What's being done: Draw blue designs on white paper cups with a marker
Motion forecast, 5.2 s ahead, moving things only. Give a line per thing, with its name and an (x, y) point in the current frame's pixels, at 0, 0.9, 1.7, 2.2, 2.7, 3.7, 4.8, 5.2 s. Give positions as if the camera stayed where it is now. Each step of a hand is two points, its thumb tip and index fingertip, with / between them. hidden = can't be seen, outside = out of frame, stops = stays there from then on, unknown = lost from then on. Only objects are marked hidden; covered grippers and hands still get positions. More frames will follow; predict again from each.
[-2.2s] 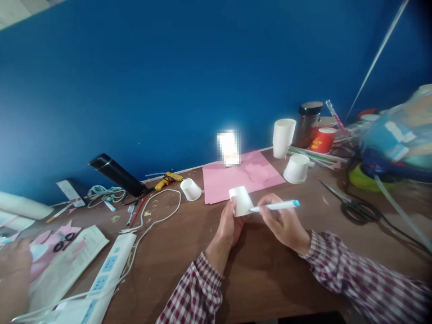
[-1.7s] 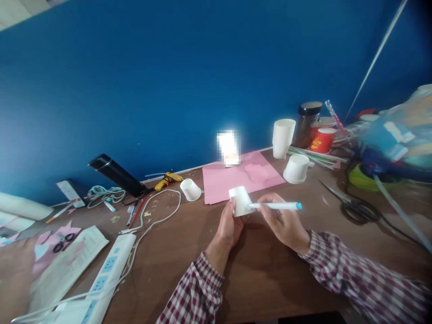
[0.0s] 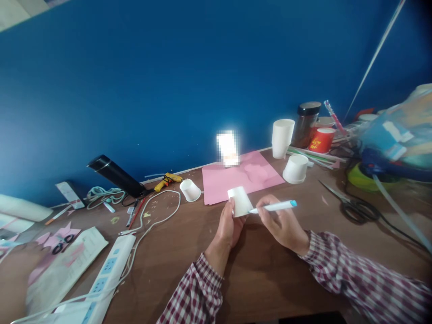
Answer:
right hand: (259, 207)/(258, 210) (259, 204)/(258, 203) (262, 204)/(261, 203) stops

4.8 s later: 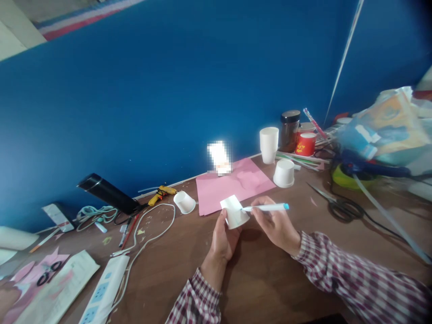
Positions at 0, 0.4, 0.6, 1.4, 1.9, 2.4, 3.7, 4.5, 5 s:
right hand: (254, 208)/(253, 210) (254, 208)/(252, 209) (253, 208)/(252, 210) (253, 209)/(253, 212) (253, 211)/(253, 214) (252, 213)/(254, 219) (257, 208)/(253, 200) (256, 210)/(251, 205) (256, 210)/(251, 206)

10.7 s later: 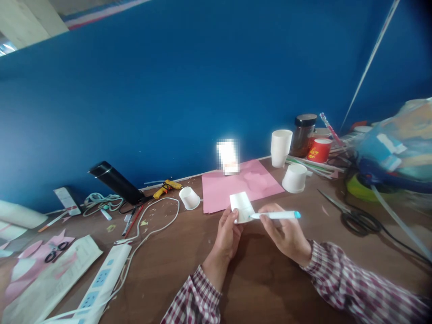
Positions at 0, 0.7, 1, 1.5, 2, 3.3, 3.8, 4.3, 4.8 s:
white marker with blue end: (275, 215) (275, 212) (278, 203) (279, 204) (279, 207) (277, 216) (278, 217) (278, 216) (273, 216)
right hand: (262, 213)/(260, 216) (263, 211)/(261, 215) (267, 202)/(266, 203) (267, 203)/(264, 200) (266, 205)/(261, 202) (264, 217)/(259, 215) (263, 217)/(260, 216) (264, 215)/(260, 214) (260, 216)/(257, 215)

